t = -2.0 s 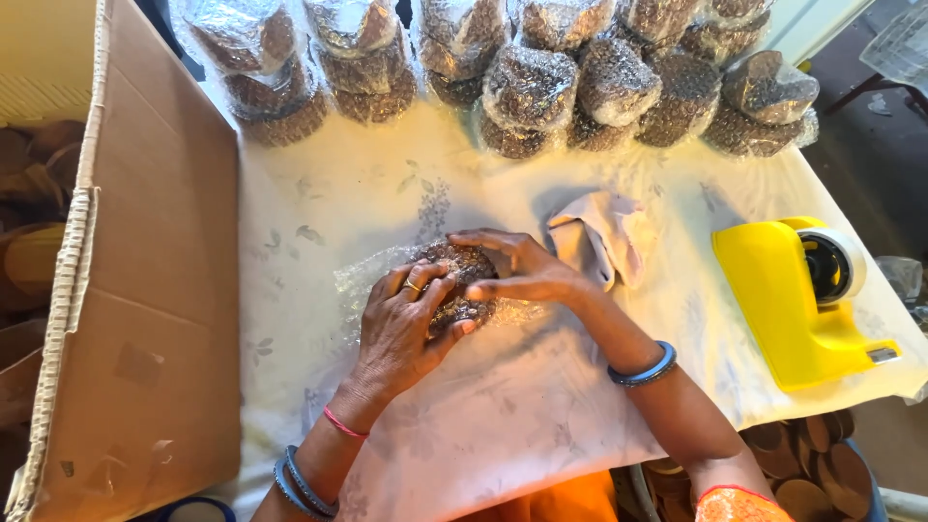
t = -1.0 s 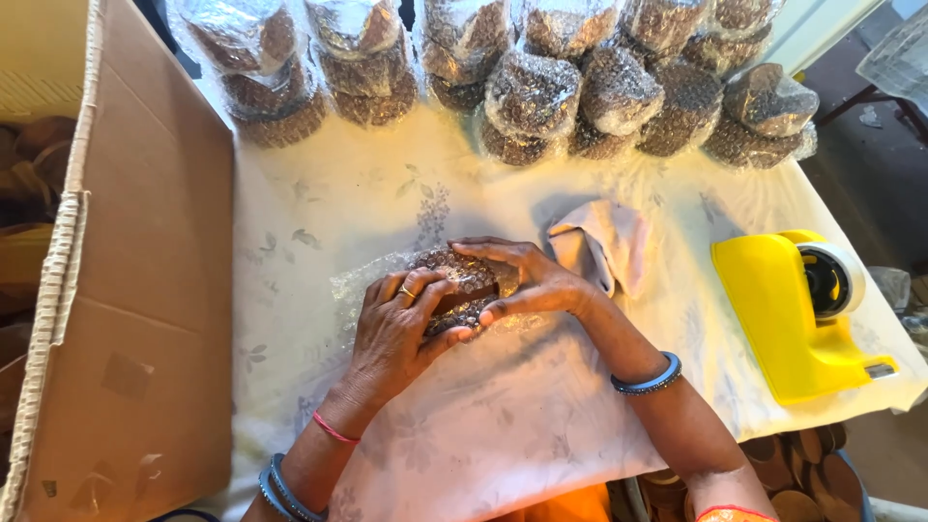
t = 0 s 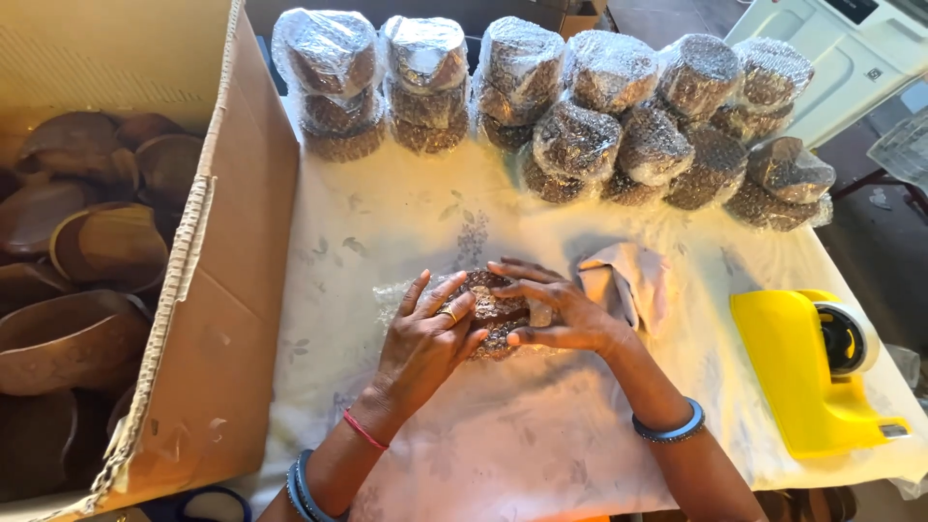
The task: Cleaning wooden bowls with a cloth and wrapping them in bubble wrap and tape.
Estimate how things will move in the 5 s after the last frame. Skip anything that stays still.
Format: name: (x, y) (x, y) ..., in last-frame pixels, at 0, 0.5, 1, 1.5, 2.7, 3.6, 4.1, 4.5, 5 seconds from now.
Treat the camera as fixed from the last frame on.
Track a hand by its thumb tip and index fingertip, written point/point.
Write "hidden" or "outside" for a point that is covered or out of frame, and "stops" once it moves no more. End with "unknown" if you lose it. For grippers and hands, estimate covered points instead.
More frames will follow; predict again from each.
left hand: (482, 333)/(470, 311) (481, 337)/(467, 303) (478, 338)/(455, 291) (470, 332)/(455, 294) (441, 324)/(441, 308) (406, 320)/(389, 326) (476, 335)/(450, 288) (481, 346)/(471, 291) (479, 334)/(478, 295)
right hand: (511, 346)/(492, 293) (510, 351)/(493, 276) (506, 353)/(489, 288) (502, 357)/(486, 288) (501, 360)/(483, 307) (500, 351)/(482, 296) (498, 350)/(485, 293) (518, 329)/(506, 290) (582, 354)/(578, 326)

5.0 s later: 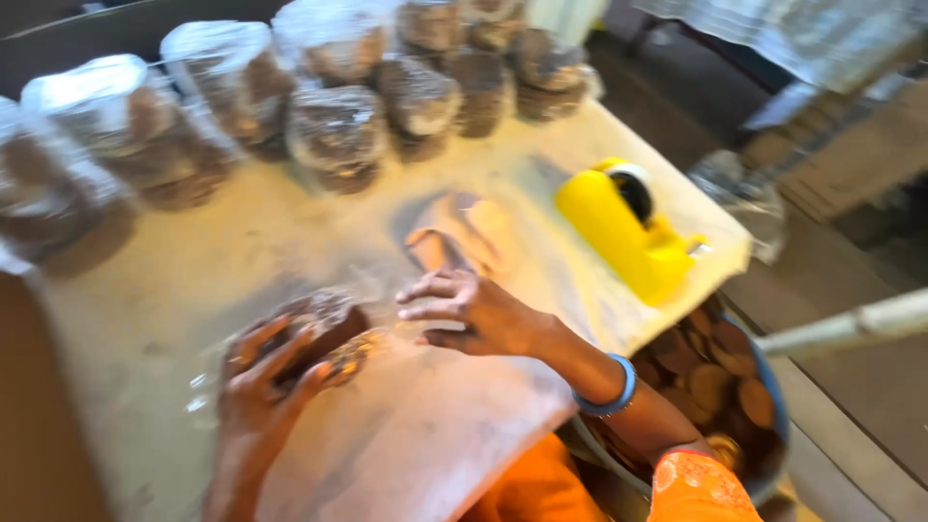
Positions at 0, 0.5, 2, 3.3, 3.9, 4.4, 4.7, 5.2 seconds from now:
left hand: (333, 367)/(313, 330) (323, 360)/(304, 324) (322, 364)/(302, 335) (357, 370)/(321, 319) (351, 359)/(324, 322) stops
right hand: (427, 338)/(410, 315) (681, 223)/(682, 216) (385, 302)/(358, 256) (375, 301)/(391, 294) (389, 302)/(377, 224) (401, 318)/(389, 304) (419, 350)/(419, 303) (385, 300)/(388, 300)

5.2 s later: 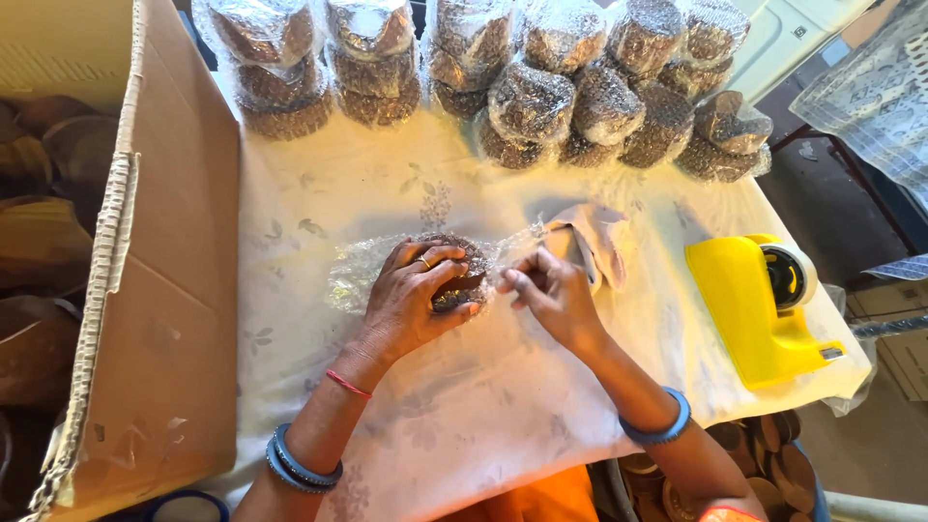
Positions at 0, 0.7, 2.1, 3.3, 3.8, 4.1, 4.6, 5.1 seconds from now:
left hand: (475, 312)/(462, 272) (473, 312)/(458, 276) (472, 314)/(475, 289) (473, 316)/(472, 289) (472, 317)/(466, 282) (470, 317)/(463, 282) (471, 318)/(455, 276) (466, 313)/(449, 288)
right hand: (514, 276)/(514, 278) (502, 293)/(498, 279) (510, 241)/(513, 221) (493, 274)/(486, 258) (496, 277)/(488, 263) (459, 256)/(456, 210) (485, 232)/(477, 198) (448, 227)/(449, 200)

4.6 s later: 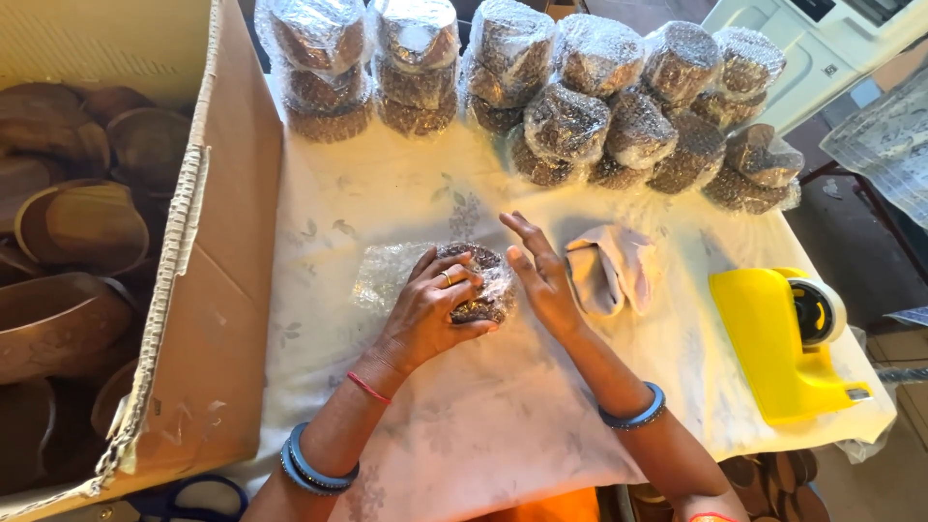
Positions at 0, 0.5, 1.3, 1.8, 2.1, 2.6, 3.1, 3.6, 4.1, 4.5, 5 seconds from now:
wooden bowl in bubble wrap: (471, 284) (461, 284) (446, 285) (447, 285) (449, 286) (458, 289) (458, 290) (451, 288) (461, 291) (456, 289) (466, 292)
left hand: (491, 331)/(478, 289) (487, 325)/(472, 299) (387, 252)/(374, 228) (377, 303)/(367, 241) (404, 285)/(396, 279) (463, 292)/(461, 286) (430, 277)/(426, 236) (405, 265)/(391, 239) (445, 285)/(450, 276) (477, 327)/(459, 276) (472, 313)/(460, 286)
right hand: (512, 248)/(506, 215) (475, 241)/(477, 214) (473, 267)/(458, 226) (472, 268)/(458, 232) (471, 269)/(458, 234) (465, 264)/(458, 234) (470, 287)/(449, 237) (473, 284)/(446, 241) (465, 281)/(448, 228) (470, 277)/(450, 227) (505, 271)/(472, 230)

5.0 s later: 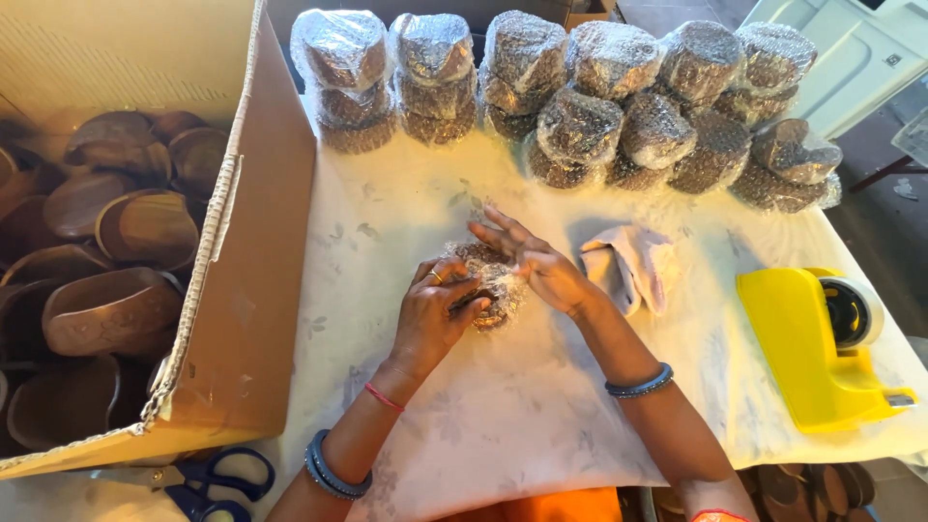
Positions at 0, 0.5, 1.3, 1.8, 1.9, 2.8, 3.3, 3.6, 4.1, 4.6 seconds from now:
left hand: (488, 306)/(478, 281) (487, 300)/(486, 262) (482, 303)/(493, 287) (485, 303)/(495, 285) (485, 302)/(494, 285) (483, 298)/(495, 283) (491, 300)/(497, 295) stops
right hand: (519, 265)/(489, 227) (506, 295)/(476, 234) (857, 351)/(859, 338) (866, 373)/(858, 369) (869, 372)/(864, 369) (878, 439)/(876, 450) (573, 319)/(587, 335) (480, 264)/(496, 281) (474, 273)/(493, 272) (497, 279)/(505, 270)

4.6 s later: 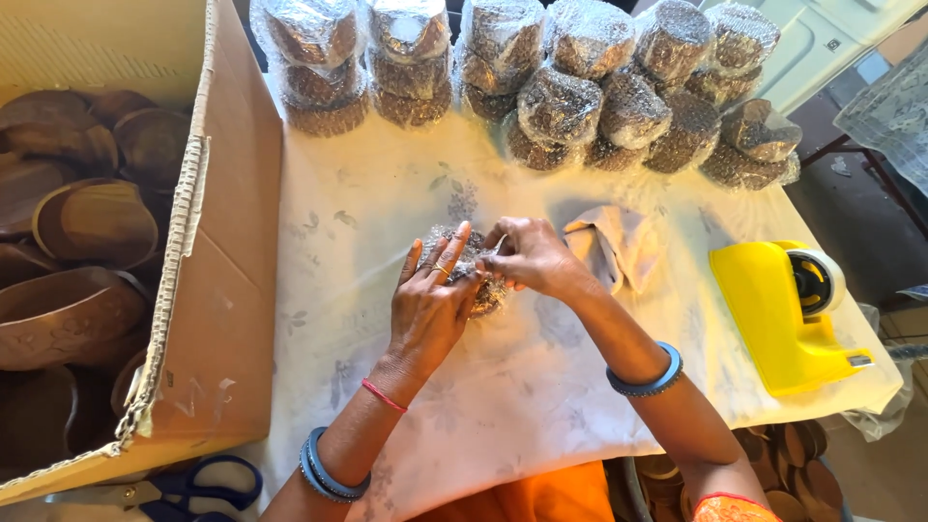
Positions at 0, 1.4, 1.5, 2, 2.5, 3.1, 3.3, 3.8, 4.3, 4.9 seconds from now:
left hand: (474, 285)/(478, 277) (482, 299)/(483, 280) (483, 313)/(482, 279) (474, 308)/(482, 277) (476, 307)/(482, 276) (473, 280)/(481, 276) (474, 277)/(484, 276) (477, 280)/(479, 281) (481, 287)/(461, 230) (481, 314)/(461, 217)
right hand: (480, 263)/(487, 254) (730, 317)/(734, 309) (816, 322)/(819, 317) (831, 337)/(827, 337) (873, 365)/(868, 364) (830, 400)/(828, 409) (728, 388)/(728, 377) (488, 305)/(494, 292) (488, 293)/(497, 280) (492, 280)/(491, 270)

